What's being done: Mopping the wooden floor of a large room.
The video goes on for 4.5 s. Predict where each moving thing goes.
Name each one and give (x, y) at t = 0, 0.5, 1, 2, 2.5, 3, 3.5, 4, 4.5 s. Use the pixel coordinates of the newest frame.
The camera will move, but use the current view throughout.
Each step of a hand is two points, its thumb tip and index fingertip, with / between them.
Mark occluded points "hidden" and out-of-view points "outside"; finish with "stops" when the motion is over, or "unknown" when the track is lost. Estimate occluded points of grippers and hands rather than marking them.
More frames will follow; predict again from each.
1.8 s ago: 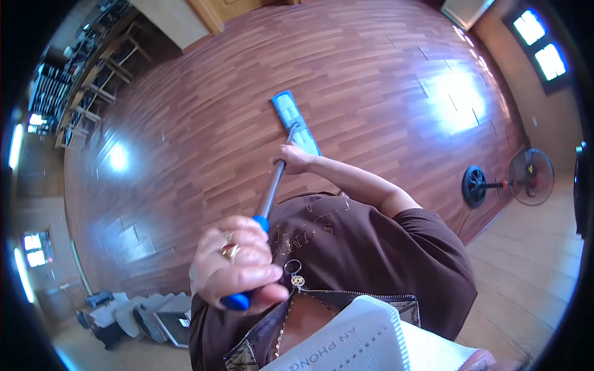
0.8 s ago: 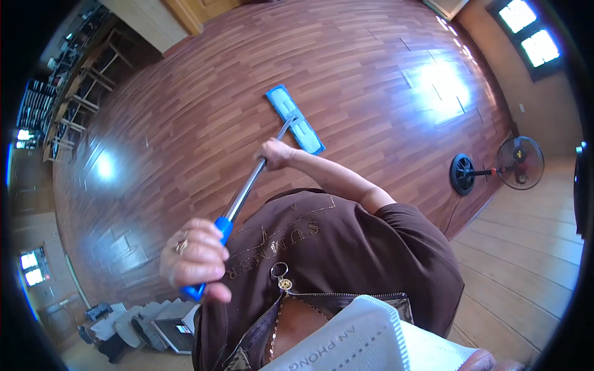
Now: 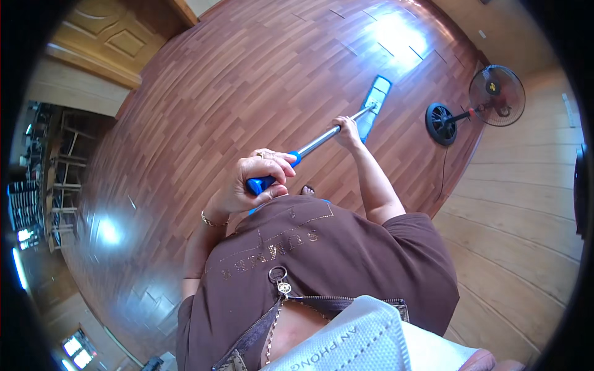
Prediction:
blue flat mop with metal handle: (372, 108) (387, 173) (346, 147) (224, 27) (152, 125) (151, 148) (188, 51) (282, 6) (326, 27)
left hand: (287, 192)/(282, 183) (277, 142)/(280, 136) (216, 79)/(217, 77) (173, 75)/(165, 73) (132, 190)/(108, 173) (149, 220)/(129, 210) (168, 103)/(158, 102) (236, 40)/(234, 32) (239, 37)/(236, 33)
right hand: (329, 130)/(334, 129) (347, 161)/(352, 161) (311, 148)/(315, 147) (232, 80)/(233, 77) (196, 181)/(195, 182) (196, 201)/(193, 201) (201, 106)/(200, 105) (275, 46)/(277, 45) (305, 64)/(307, 64)

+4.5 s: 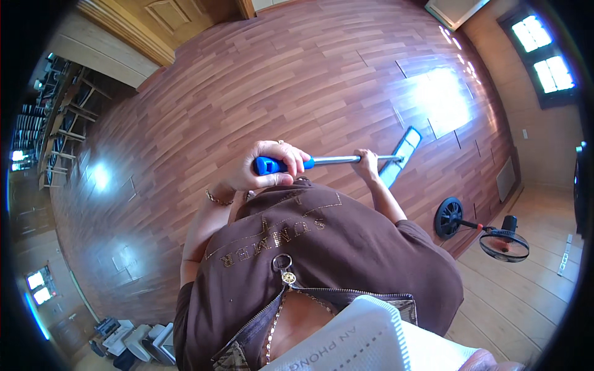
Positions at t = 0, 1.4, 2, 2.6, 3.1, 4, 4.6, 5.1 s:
blue flat mop with metal handle: (399, 158) (225, 70) (222, 123) (215, 152) (164, 129) (169, 283) (199, 305) (161, 235)
left hand: (296, 184)/(295, 177) (263, 156)/(248, 123) (318, 164)/(330, 136) (324, 183)/(325, 179) (232, 125)/(226, 126) (197, 237)/(193, 237) (218, 248)/(217, 249) (221, 180)/(220, 183)
right hand: (353, 159)/(356, 161) (273, 107)/(278, 100) (369, 258)/(374, 214) (381, 352)/(413, 334) (198, 194)/(193, 191) (171, 216)/(146, 215) (190, 221)/(167, 226) (236, 175)/(223, 155)

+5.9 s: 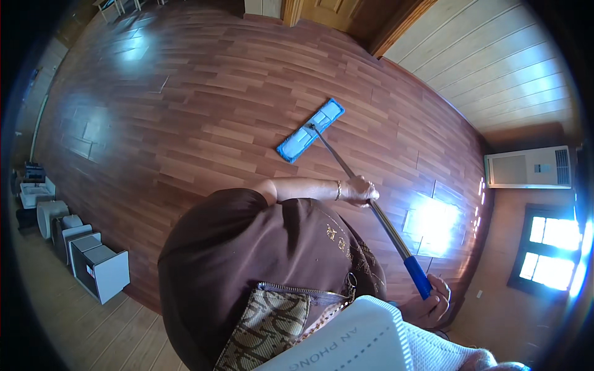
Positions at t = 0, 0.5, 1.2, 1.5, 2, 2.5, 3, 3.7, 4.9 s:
blue flat mop with metal handle: (311, 129) (234, 84) (138, 154) (134, 189) (167, 190) (171, 200) (191, 177) (177, 171) hidden
left hand: (367, 202)/(367, 199) (296, 124)/(292, 125) (194, 158)/(188, 164) (187, 184)/(183, 191) (222, 187)/(214, 193) (237, 225)/(230, 223) (222, 255)/(224, 252) (181, 274)/(190, 266) (206, 361)/(188, 356)
right hand: (437, 299)/(431, 292) (329, 175)/(334, 174) (220, 175)/(216, 165) (215, 190)/(220, 185) (268, 231)/(277, 230) (213, 351)/(221, 353) (110, 320)/(115, 329) (49, 312)/(61, 330) unknown

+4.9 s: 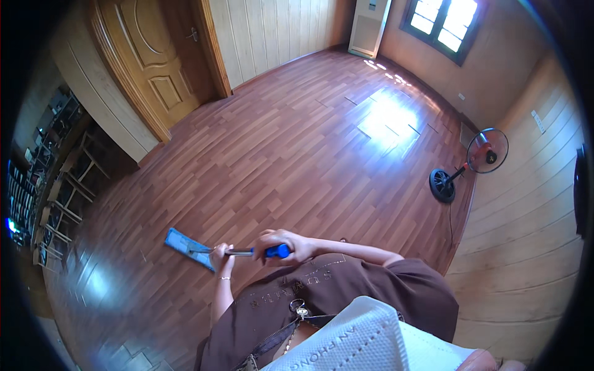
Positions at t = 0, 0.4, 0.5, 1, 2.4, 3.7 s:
blue flat mop with metal handle: (190, 249) (213, 237) (212, 243) (215, 260) (226, 303) outside
left hand: (233, 247)/(228, 251) (242, 239)/(242, 241) (242, 242)/(241, 244) (257, 254)/(253, 258) (282, 305)/(279, 304) (211, 339)/(214, 344)
right hand: (270, 264)/(260, 258) (300, 210)/(294, 210) (298, 216)/(291, 215) (300, 266)/(292, 265) (289, 367)/(289, 358) (212, 358)/(211, 357)

